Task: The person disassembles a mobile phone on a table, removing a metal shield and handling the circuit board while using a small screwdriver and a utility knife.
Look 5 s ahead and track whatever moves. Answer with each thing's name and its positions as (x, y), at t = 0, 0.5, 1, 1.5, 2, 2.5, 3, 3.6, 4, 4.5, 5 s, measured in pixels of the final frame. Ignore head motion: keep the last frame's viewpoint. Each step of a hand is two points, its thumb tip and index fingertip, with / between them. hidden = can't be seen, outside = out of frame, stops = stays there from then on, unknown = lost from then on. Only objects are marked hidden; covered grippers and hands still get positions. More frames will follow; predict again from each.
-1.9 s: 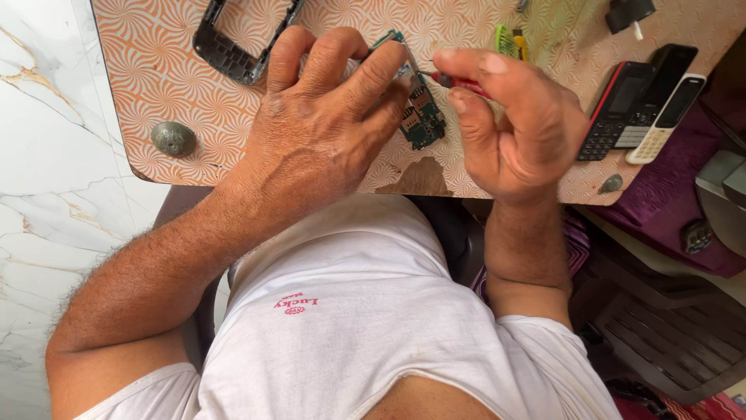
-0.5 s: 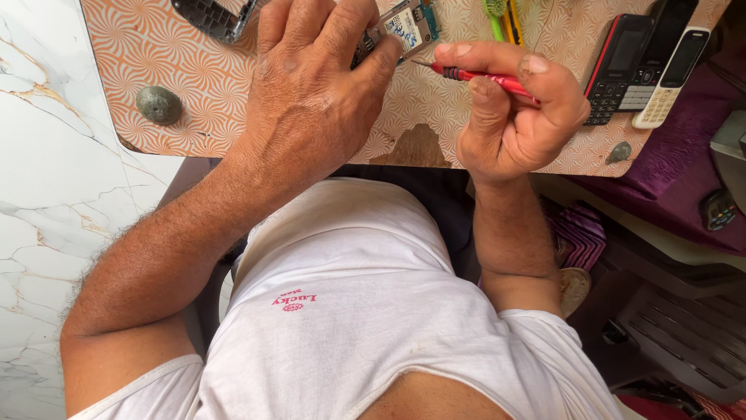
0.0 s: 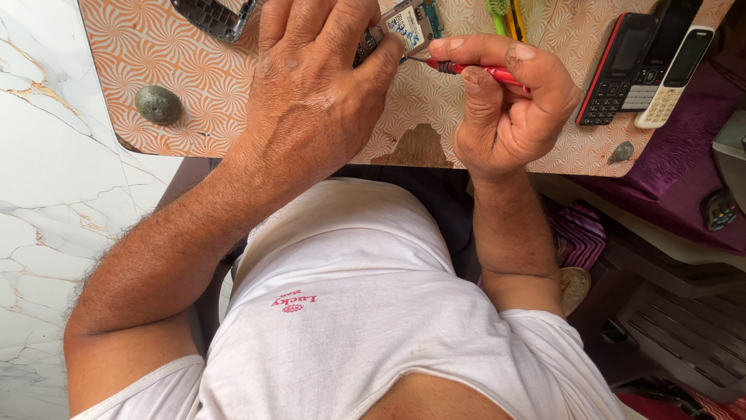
small red screwdriver: (480, 72) (475, 70) (455, 53) (454, 19) (447, 24) (457, 27) (476, 52) outside outside outside outside
left hand: (364, 80)/(389, 42) (369, 82)/(389, 44) (377, 77)/(385, 40) (375, 81)/(386, 37) (375, 79)/(385, 37) (376, 78)/(388, 33) (377, 79)/(386, 43) (379, 84)/(393, 45) (384, 85)/(395, 41) stops
right hand: (475, 76)/(508, 44) (462, 71)/(502, 28) (449, 61)/(474, 35) (454, 53)/(482, 23) (448, 71)/(472, 41) (449, 58)/(468, 36) (453, 62)/(483, 30) (522, 9)/outside outside outside outside

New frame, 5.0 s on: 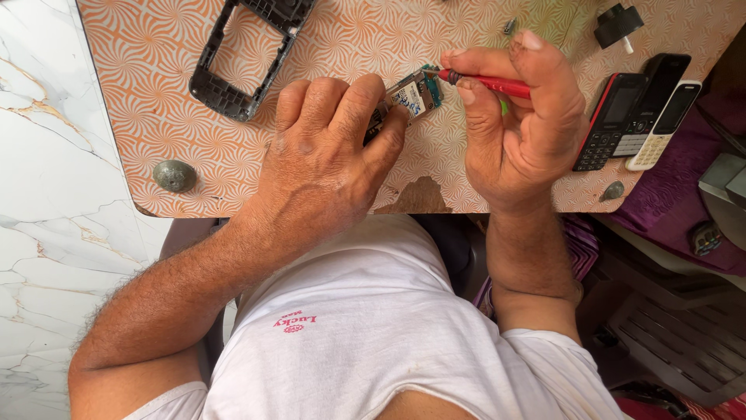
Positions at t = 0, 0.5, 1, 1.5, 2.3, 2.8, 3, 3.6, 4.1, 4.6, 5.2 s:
small red screwdriver: (490, 84) (465, 66) (463, 49) (491, 75) (577, 190) (593, 163) stops
green phone circuit board: (386, 106) (382, 99) (387, 97) (389, 97) (392, 126) (395, 136) (402, 147) (398, 157) (417, 141) (438, 105) (449, 85)
metal shield with white label: (409, 98) (405, 93) (408, 90) (410, 91) (411, 118) (425, 128) (433, 143) (428, 156) (446, 145) (453, 125) (463, 111)
black plastic phone frame: (251, 50) (251, 50) (251, 50) (251, 50) (251, 50) (251, 50) (251, 50) (251, 50) (251, 50) outside (333, 64)
left hand: (385, 153)/(395, 112) (381, 148)/(393, 97) (385, 147)/(387, 101) (381, 142)/(389, 105) (369, 139)/(390, 91) (375, 146)/(393, 96) (383, 157)/(402, 117) (383, 166)/(407, 129) (404, 193)/(409, 128) (289, 55)/outside (339, 111)/(322, 49)
right hand: (470, 84)/(528, 40) (470, 85)/(526, 43) (464, 72)/(512, 41) (470, 79)/(505, 48) (527, 166)/(564, 165) (540, 116)/(547, 107) (437, 183)/(489, 134) (417, 175)/(441, 133) (439, 158)/(458, 128) (432, 146)/(471, 115) (423, 135)/(479, 96)

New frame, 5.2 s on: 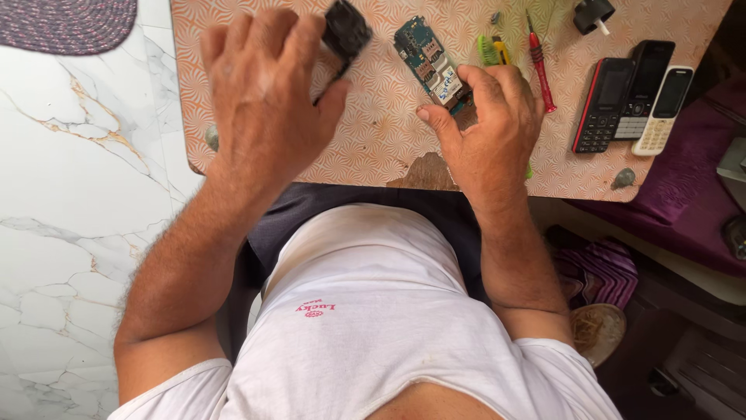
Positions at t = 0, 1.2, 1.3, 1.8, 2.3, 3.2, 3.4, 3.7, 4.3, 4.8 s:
green phone circuit board: (431, 64) (422, 67) (422, 67) (422, 67) (424, 58) (421, 57) (425, 56) (427, 63) (415, 83) (415, 81)
metal shield with white label: (445, 85) (436, 87) (436, 87) (436, 87) (436, 81) (437, 79) (440, 79) (441, 85) (428, 105) (428, 103)
black plastic phone frame: (330, 49) (351, 106) (351, 105) (344, 95) (345, 92) (344, 89) (348, 86) (342, 67) (271, 59) (271, 59)
left hand: (335, 86)/(315, 27) (355, 131)/(347, 67) (354, 130)/(346, 62) (348, 123)/(334, 55) (349, 120)/(337, 50) (343, 117)/(337, 47) (340, 118)/(339, 46) (326, 105)/(328, 28) (359, 127)/(368, 79) (363, 132)/(378, 86)

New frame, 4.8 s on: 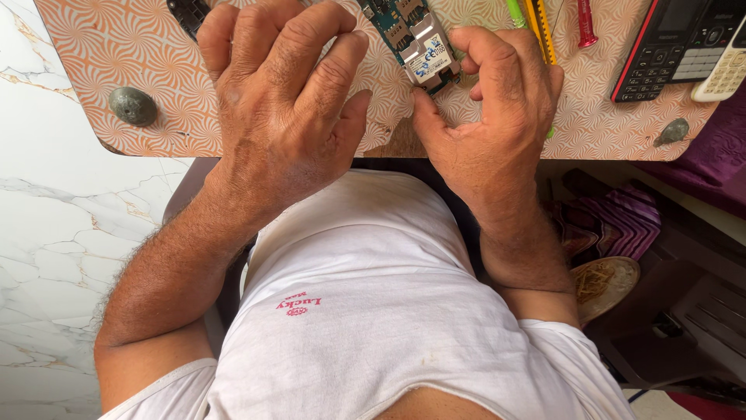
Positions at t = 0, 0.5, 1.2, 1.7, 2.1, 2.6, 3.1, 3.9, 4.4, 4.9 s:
metal shield with white label: (428, 58) (432, 55) (438, 62) (468, 88) (459, 96) (426, 109) (400, 121) stops
left hand: (340, 106)/(352, 47) (340, 92)/(355, 39) (305, 67)/(337, 5) (253, 38)/(264, 8) (298, 90)/(307, 59) (376, 141)/(364, 59) (367, 121)/(367, 62) (353, 114)/(359, 85) (350, 117)/(352, 98) (347, 117)/(356, 102)
right hand: (422, 99)/(453, 45) (428, 92)/(456, 35) (433, 92)/(491, 55) (455, 113)/(524, 97) (448, 117)/(520, 106) (420, 129)/(506, 112) (398, 147)/(460, 130) (447, 150)/(428, 112) (476, 112)/(429, 112) (478, 108)/(431, 107)

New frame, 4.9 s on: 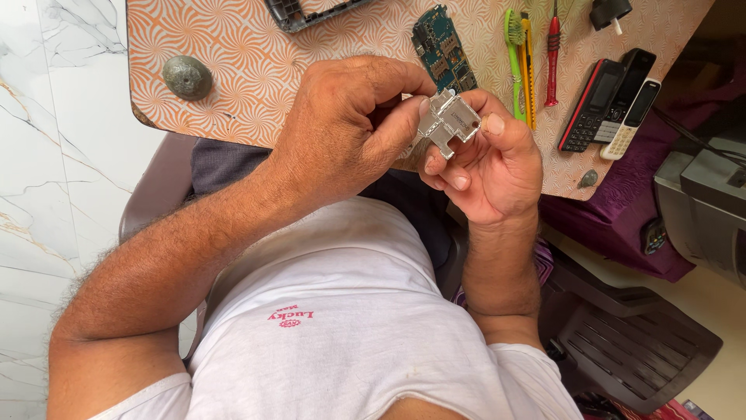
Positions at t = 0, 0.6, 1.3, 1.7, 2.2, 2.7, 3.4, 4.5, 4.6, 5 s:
metal shield with white label: (449, 121) (450, 121) (452, 118) (453, 117) (453, 118) (524, 109) (520, 105) (514, 106) (514, 106) (506, 109)
left hand: (419, 104)/(427, 93) (422, 102)/(425, 94) (424, 97)/(427, 88) (415, 92)/(427, 81) (413, 94)/(427, 76) (412, 81)/(421, 68) (410, 84)/(415, 73) (409, 90)/(414, 75) stops
right hand: (499, 121)/(461, 116) (498, 122)/(462, 114) (501, 120)/(463, 111) (503, 124)/(467, 111) (503, 129)/(469, 113) (560, 137)/(532, 113) (553, 134)/(528, 111) (548, 132)/(519, 108) (548, 132)/(518, 109) (542, 132)/(513, 111)

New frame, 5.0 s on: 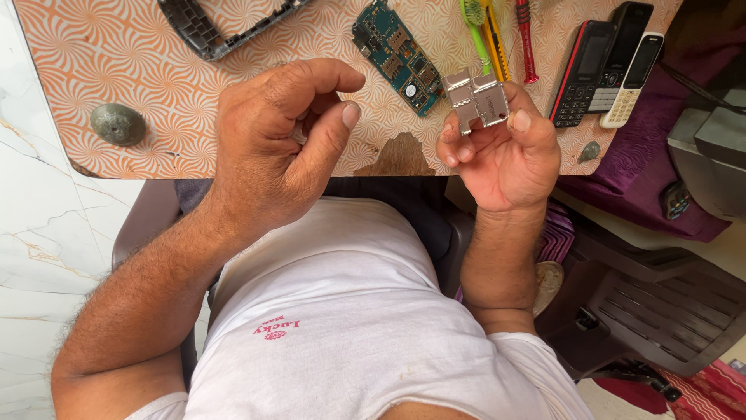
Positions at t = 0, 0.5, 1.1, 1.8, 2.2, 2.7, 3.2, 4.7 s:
green phone circuit board: (399, 57) (399, 57) (399, 57) (410, 59) (427, 69) (407, 64) (313, 74) (438, 91)
metal shield with white label: (476, 100) (370, 107) (347, 94) stops
left hand: (349, 108)/(350, 92) (321, 103)/(314, 89) (324, 100)/(319, 92) (320, 86)/(317, 80) (314, 90)/(315, 78) (315, 98)/(295, 45) (292, 139)/(185, 1) (401, 92)/outside
right hand: (523, 119)/(488, 99) (374, 138)/(387, 106) (412, 107)/(442, 68) (428, 96)/(455, 59) (422, 91)/(477, 72) (413, 108)/(487, 77) (358, 127)/(446, 89) (433, 178)/(509, 161)

